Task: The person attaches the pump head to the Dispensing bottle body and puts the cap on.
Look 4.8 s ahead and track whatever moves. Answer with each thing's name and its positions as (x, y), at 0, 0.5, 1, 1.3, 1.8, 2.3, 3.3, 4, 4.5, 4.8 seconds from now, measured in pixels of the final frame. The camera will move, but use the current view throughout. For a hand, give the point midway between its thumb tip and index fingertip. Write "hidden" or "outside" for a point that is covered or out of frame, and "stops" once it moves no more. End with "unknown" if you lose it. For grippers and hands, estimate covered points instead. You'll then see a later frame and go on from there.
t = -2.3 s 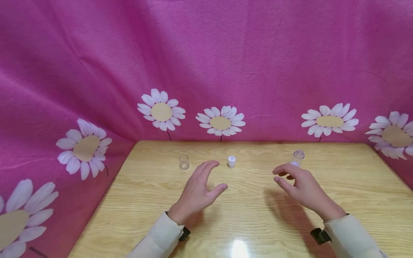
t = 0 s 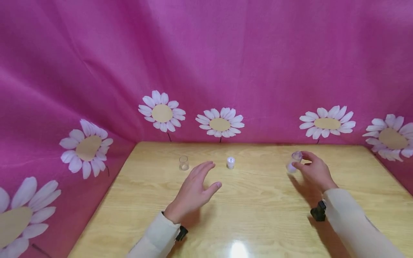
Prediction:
clear plastic bottle body: (294, 162) (294, 161) (295, 162) (295, 162) (295, 160) (295, 162) (284, 165) (271, 165) (264, 168) (261, 171)
right hand: (295, 155) (291, 155) (292, 156) (293, 157) (291, 157) (291, 158) (280, 161) (268, 163) (260, 165) (255, 168)

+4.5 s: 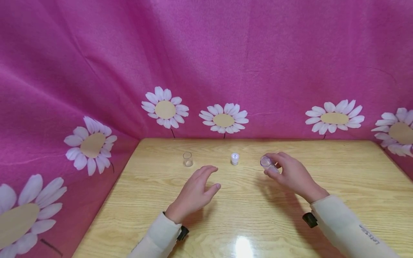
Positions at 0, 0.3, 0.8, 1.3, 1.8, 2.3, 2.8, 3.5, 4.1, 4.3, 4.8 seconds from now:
clear plastic bottle body: (269, 165) (265, 167) (260, 168) (254, 170) (256, 168) (254, 172) stops
right hand: (264, 162) (259, 165) (255, 165) (250, 168) (251, 167) (249, 170) stops

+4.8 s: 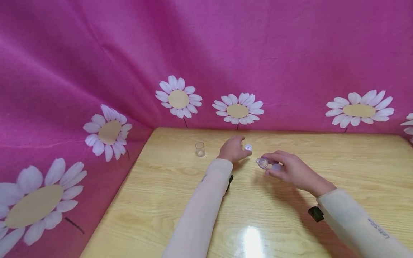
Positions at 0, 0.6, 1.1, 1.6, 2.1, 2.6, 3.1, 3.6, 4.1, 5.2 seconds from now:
white pump head: (248, 150) (248, 149) (247, 149) (247, 150) (246, 149) (242, 146) (241, 150) (240, 148) (234, 150) (235, 156)
left hand: (249, 144) (250, 148) (250, 149) (250, 150) (249, 149) (245, 146) (246, 150) (243, 147) (239, 149) (239, 153)

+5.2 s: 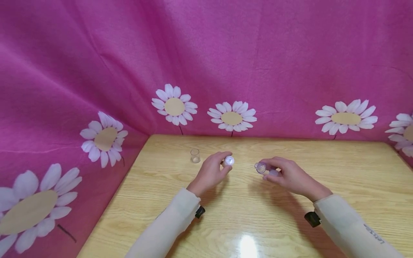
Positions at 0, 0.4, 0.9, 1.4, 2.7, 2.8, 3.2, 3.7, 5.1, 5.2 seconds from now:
clear plastic bottle body: (267, 171) (267, 169) (264, 170) (264, 168) (258, 169) (257, 170) stops
white pump head: (229, 161) (225, 157) (223, 160) (226, 164) (234, 167) (235, 168) (236, 169) stops
left hand: (233, 159) (230, 155) (228, 157) (231, 161) (240, 166) (241, 167) (242, 168) (242, 169) (241, 164) (241, 164)
right hand: (261, 169) (261, 168) (259, 168) (259, 167) (252, 168) (252, 169) (251, 168) stops

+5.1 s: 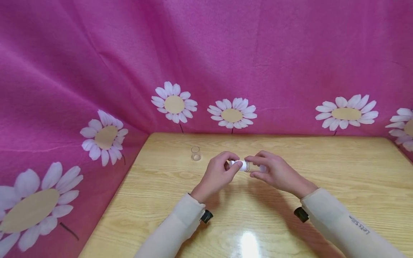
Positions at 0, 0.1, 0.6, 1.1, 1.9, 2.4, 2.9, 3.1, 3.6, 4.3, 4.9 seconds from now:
left hand: (242, 161) (242, 161) (244, 165) (244, 158) (246, 165) (245, 163) (246, 166) (245, 168) (244, 169) (242, 164) (241, 172)

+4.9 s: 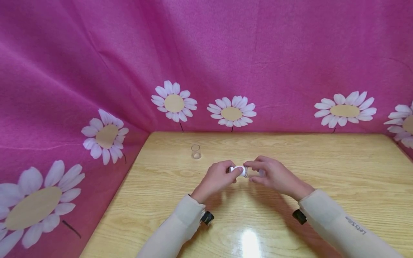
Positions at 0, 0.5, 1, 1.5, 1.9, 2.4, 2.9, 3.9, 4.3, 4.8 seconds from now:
left hand: (241, 170) (242, 169) (243, 168) (244, 165) (236, 162) (238, 166) (241, 167) stops

